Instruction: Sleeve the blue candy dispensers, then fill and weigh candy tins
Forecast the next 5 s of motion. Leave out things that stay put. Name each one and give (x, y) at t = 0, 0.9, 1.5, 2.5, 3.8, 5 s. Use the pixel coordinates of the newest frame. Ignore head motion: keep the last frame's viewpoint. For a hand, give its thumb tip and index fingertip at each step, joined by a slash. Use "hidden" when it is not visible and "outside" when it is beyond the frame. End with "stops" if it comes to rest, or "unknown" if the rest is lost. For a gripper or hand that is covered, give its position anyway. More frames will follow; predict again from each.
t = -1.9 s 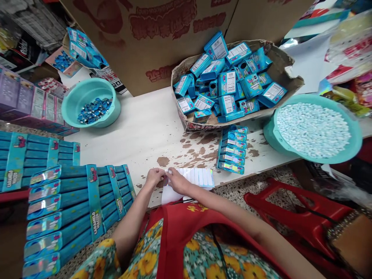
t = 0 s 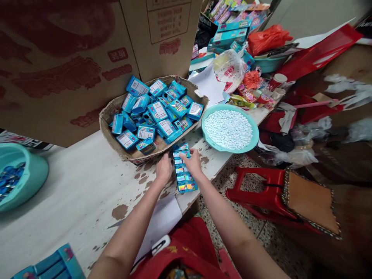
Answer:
holographic sticker sheet: (152, 225) (123, 277) (160, 255) outside (143, 245) (112, 233)
left hand: (175, 159)/(174, 154) outside outside/(92, 276) outside (148, 200)/(151, 203) unknown

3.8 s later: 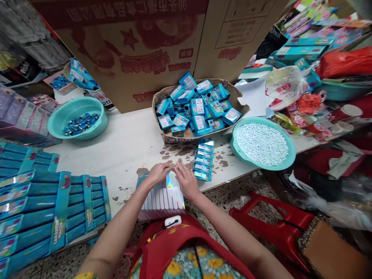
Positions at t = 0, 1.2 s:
holographic sticker sheet: (161, 192) (149, 171)
right hand: (177, 176)/(173, 167) (232, 167)/(233, 170)

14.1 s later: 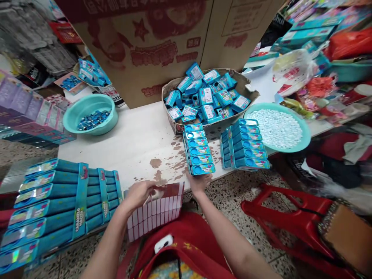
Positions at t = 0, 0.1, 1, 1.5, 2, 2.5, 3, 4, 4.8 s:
holographic sticker sheet: (155, 209) (158, 210) (157, 197) (153, 193) (150, 180) (150, 180) (150, 180) (158, 187) (151, 181)
sleeved pack of blue candy dispensers: (198, 149) (197, 145) (195, 141) stops
holographic sticker strip: hidden hidden hidden hidden (173, 167) (197, 157) (196, 161) stops
left hand: (152, 187)/(155, 189) (153, 190)/(157, 191) (163, 168)/(163, 171) (160, 162)/(161, 166) (165, 160)/(169, 154) (189, 160)/(189, 158) (188, 164)/(183, 165) (158, 162)/(160, 161) (174, 174)/(175, 180)
right hand: (186, 169)/(204, 167) (186, 168)/(205, 166) (167, 168)/(165, 164) (167, 171)/(162, 164) (176, 169)/(176, 170) (200, 159)/(201, 159) (203, 157)/(210, 155) (164, 168)/(163, 159) (181, 172)/(182, 175)

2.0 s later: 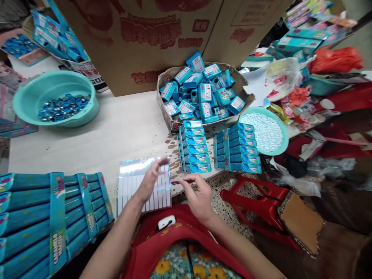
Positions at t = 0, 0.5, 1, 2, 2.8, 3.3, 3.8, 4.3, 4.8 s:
holographic sticker sheet: (143, 185) (143, 185) (143, 185) (152, 192) (146, 189) (146, 189) (148, 191) (153, 195) (150, 194)
holographic sticker strip: (180, 182) (203, 169) (198, 169) stops
holographic sticker strip: hidden hidden hidden hidden (181, 185) (197, 159) stops
left hand: (166, 170)/(169, 161) (194, 170)/(193, 167) (189, 170)/(182, 171) (151, 164)/(153, 163) (178, 187)/(178, 192) (192, 159)/(191, 156) (165, 167)/(162, 161) (148, 168)/(149, 168) (150, 172)/(153, 170)
right hand: (182, 182)/(182, 183) (205, 169)/(204, 168) (206, 166)/(212, 163) (158, 171)/(157, 161) (186, 185)/(188, 188) (203, 157)/(206, 157) (215, 168)/(220, 160) (159, 174)/(157, 167) (158, 178)/(156, 170)

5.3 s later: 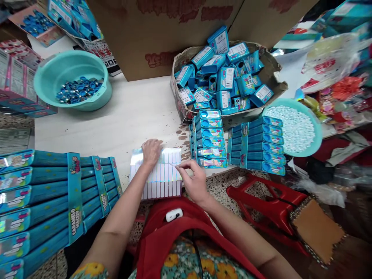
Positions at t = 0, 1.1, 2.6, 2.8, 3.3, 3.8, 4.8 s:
holographic sticker strip: (176, 166) (210, 140) stops
holographic sticker strip: hidden hidden (183, 161) (200, 149) (210, 131) stops
left hand: (161, 147)/(163, 144) (195, 143)/(192, 142) (175, 157)/(177, 152) (194, 150)/(194, 147) (202, 131)/(200, 127) (167, 148)/(167, 140) (156, 146)/(158, 140)
right hand: (179, 167)/(179, 169) (224, 139)/(225, 138) (187, 162)/(187, 165) (209, 149)/(208, 150) (214, 130)/(222, 127) (227, 139)/(232, 130) (170, 163)/(170, 165)

